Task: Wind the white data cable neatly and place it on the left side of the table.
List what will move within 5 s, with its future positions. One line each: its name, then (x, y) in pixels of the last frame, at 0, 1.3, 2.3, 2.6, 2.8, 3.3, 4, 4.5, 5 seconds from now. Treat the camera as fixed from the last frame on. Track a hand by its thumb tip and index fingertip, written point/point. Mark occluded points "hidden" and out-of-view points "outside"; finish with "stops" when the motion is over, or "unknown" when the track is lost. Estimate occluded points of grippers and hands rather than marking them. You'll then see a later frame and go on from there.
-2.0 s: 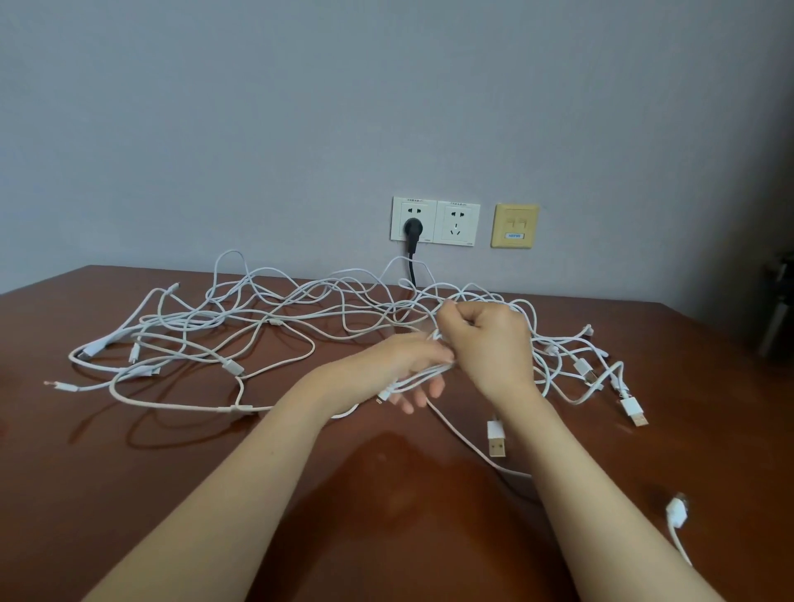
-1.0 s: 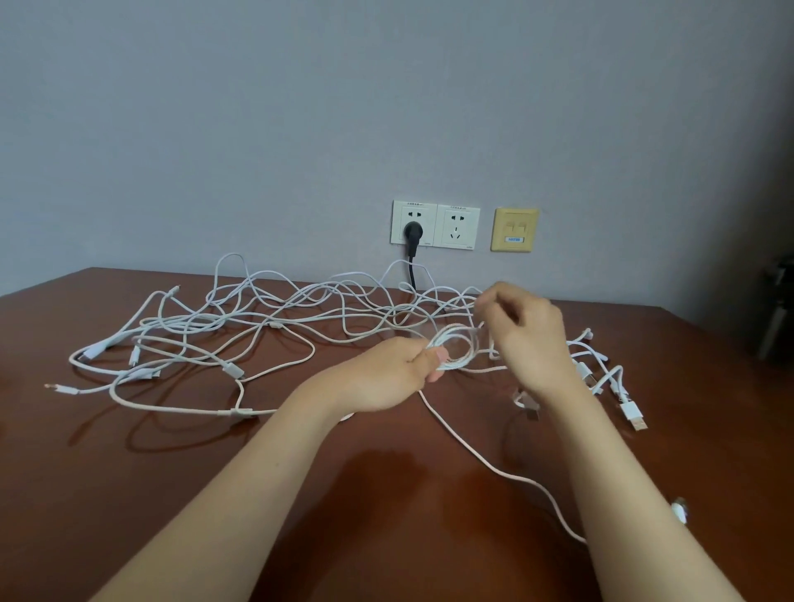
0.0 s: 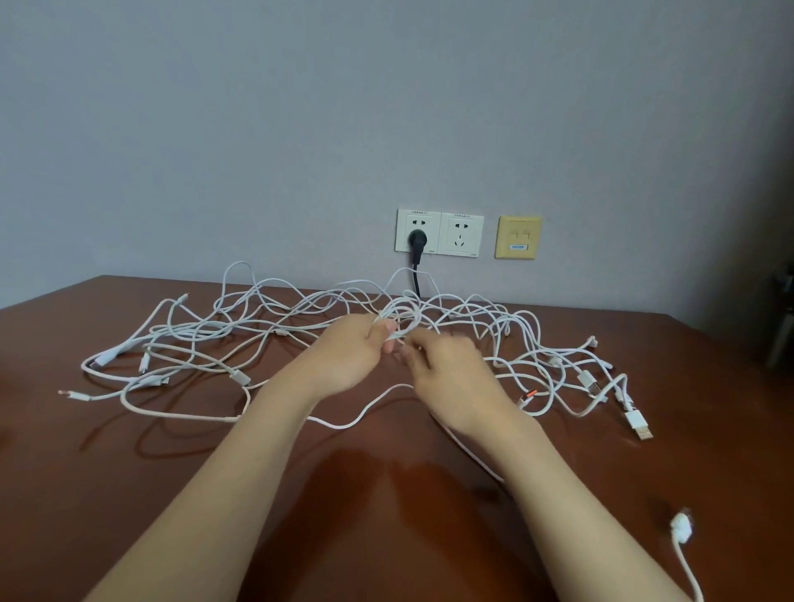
white USB data cable: (397, 323) (425, 357) (407, 320) (403, 319) (406, 322) (421, 360) (456, 355) (398, 316) (406, 314)
left hand: (392, 314)/(387, 351) (418, 354)/(431, 365) (386, 316)/(387, 328) (391, 315)/(393, 315) (402, 326)/(413, 322) (429, 357)/(454, 335) (454, 355)/(468, 360) (385, 315)/(389, 309) (398, 306)/(411, 300)
right hand: (401, 340)/(402, 357) (425, 335)/(418, 343) (399, 337)/(399, 365) (403, 329)/(403, 336) (410, 333)/(416, 340) (415, 333)/(420, 341) (450, 352)/(446, 344) (394, 343)/(390, 346) (414, 316)/(397, 313)

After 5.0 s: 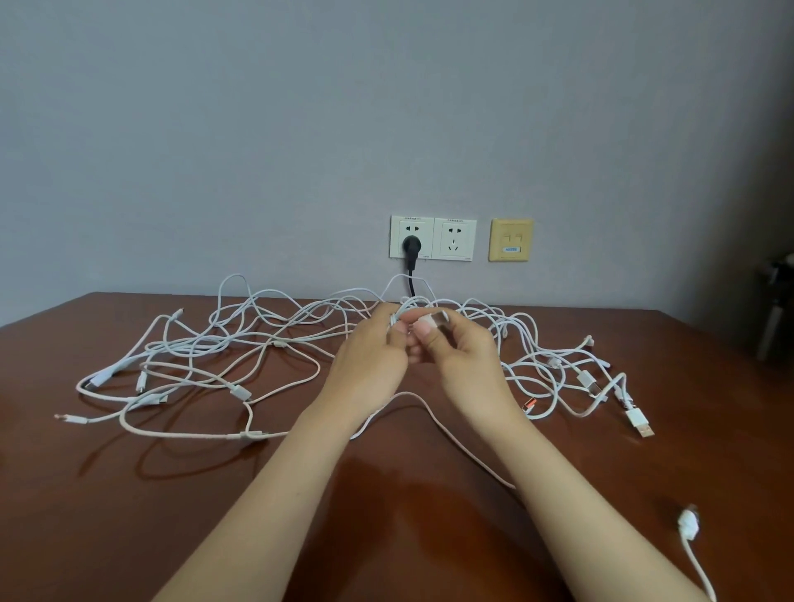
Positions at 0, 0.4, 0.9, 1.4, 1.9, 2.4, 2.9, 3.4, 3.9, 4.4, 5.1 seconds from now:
white USB data cable: (407, 323) (421, 322) (429, 335) (431, 337) (425, 337) (430, 339) (422, 333) (438, 334) (434, 339) (431, 340) (322, 316)
left hand: (398, 315)/(410, 308) (417, 320)/(438, 316) (439, 340)/(441, 331) (441, 346)/(443, 312) (432, 344)/(438, 307) (444, 347)/(450, 307) (426, 326)/(421, 289) (447, 325)/(445, 290) (429, 322)/(423, 294) (426, 328)/(418, 291) (298, 305)/(284, 282)
right hand: (415, 324)/(398, 322) (435, 318)/(413, 316) (433, 319)/(442, 324) (434, 326)/(450, 336) (430, 323)/(426, 331) (432, 326)/(428, 328) (427, 319)/(418, 311) (429, 311)/(426, 321) (429, 316)/(426, 319) (426, 314)/(417, 319) (339, 333)/(342, 327)

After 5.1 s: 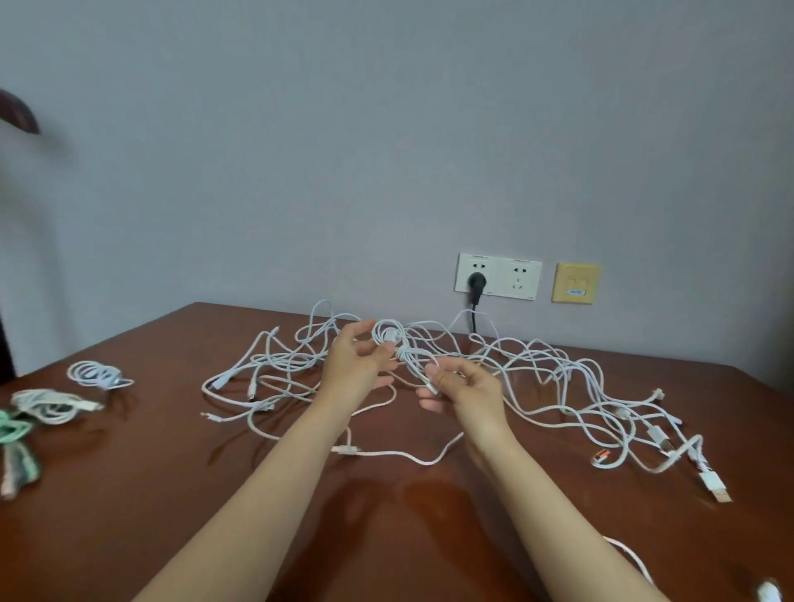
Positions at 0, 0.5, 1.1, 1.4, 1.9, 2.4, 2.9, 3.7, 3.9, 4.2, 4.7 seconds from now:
white USB data cable: (404, 349) (250, 346) (99, 440) (61, 499) (63, 501) (63, 501) (63, 501) (63, 501) (63, 501) hidden hidden
white USB data cable: (457, 439) (457, 439) (457, 439) (457, 439) (457, 439) (457, 439) (526, 418) (525, 394) (490, 367) (504, 355) (453, 400)
off-white data cable: (285, 397) (285, 397) (285, 397) (285, 397) (285, 397) (270, 432) (326, 408) (378, 424) stops
left hand: (391, 340)/(379, 319) (223, 334)/(212, 323) (47, 420)/(59, 423) outside (51, 426)/(66, 422) (217, 431)/(233, 438) (350, 449)/(350, 458) (428, 410)/(442, 379) (441, 398)/(443, 381) (456, 411)/(458, 416) (414, 357)/(434, 361)
right hand: (425, 369)/(428, 364) (260, 348)/(265, 348) (106, 461)/(106, 455) (43, 516)/(55, 506) (134, 456)/(118, 458) (298, 452)/(296, 443) (403, 476)/(390, 477) (460, 404)/(460, 396) (493, 374)/(486, 382) (515, 364)/(510, 373) (456, 406)/(453, 416)

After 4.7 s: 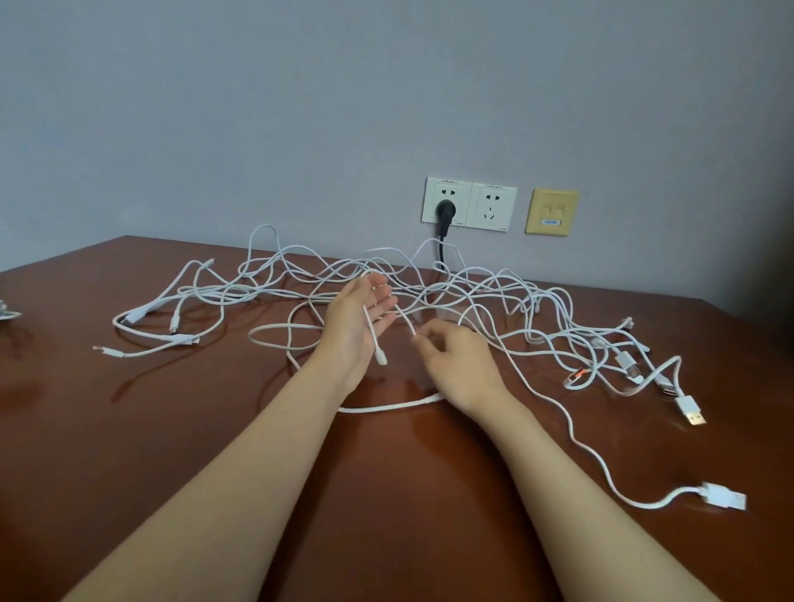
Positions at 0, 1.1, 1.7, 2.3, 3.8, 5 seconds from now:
white USB data cable: (409, 325) (392, 348) (391, 335) (380, 339) (429, 349) (411, 300)
left hand: (366, 279)/(388, 282) (364, 323)/(381, 307) (386, 306)/(406, 300) (362, 317)/(376, 303) (431, 354)/(444, 358) (404, 303)/(414, 305)
right hand: (414, 333)/(409, 344) (412, 362)/(396, 363) (423, 331)/(417, 341) (404, 340)/(409, 361) (429, 320)/(430, 325) (423, 315)/(421, 324)

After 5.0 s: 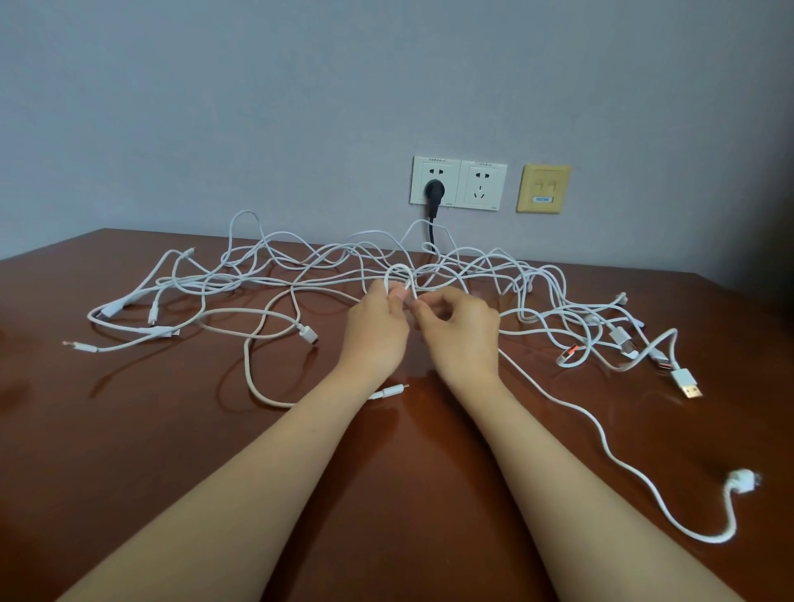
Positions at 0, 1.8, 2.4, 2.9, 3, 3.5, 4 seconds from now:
white USB data cable: (401, 283) (361, 326) (404, 328) (412, 339) (414, 340) (403, 295) (384, 278)
left hand: (391, 285)/(402, 286) (357, 304)/(362, 301) (404, 272)/(420, 324) (420, 311)/(427, 331) (422, 317)/(430, 334) (393, 317)/(406, 314) (376, 273)/(394, 289)
right hand: (412, 296)/(409, 306) (397, 318)/(388, 325) (410, 289)/(410, 278) (416, 296)/(415, 310) (415, 298)/(418, 313) (434, 281)/(422, 297) (407, 302)/(397, 309)

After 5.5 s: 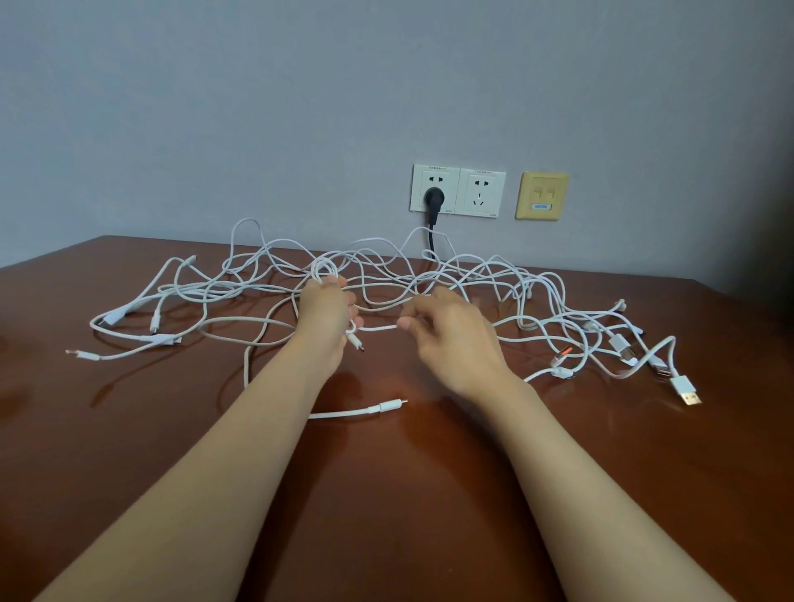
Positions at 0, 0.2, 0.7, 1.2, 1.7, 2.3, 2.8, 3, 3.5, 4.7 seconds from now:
white USB data cable: (337, 298) (347, 292) (405, 323) (411, 326) (429, 325) (439, 327) (399, 318) (422, 336) (380, 272) (405, 273)
left hand: (332, 285)/(348, 281) (341, 279)/(360, 282) (405, 273)/(434, 321) (420, 325)/(427, 336) (439, 325)/(440, 342) (425, 328)/(431, 348) (374, 326)/(381, 345) (393, 331)/(385, 351) (361, 285)/(382, 299) (384, 272)/(400, 284)
right hand: (402, 311)/(397, 314) (381, 316)/(380, 320) (406, 316)/(404, 308) (424, 296)/(416, 301) (432, 284)/(448, 333) (445, 273)/(466, 318) (444, 305)/(432, 325) (458, 288)/(449, 309) (425, 296)/(426, 317) (413, 303)/(416, 331)

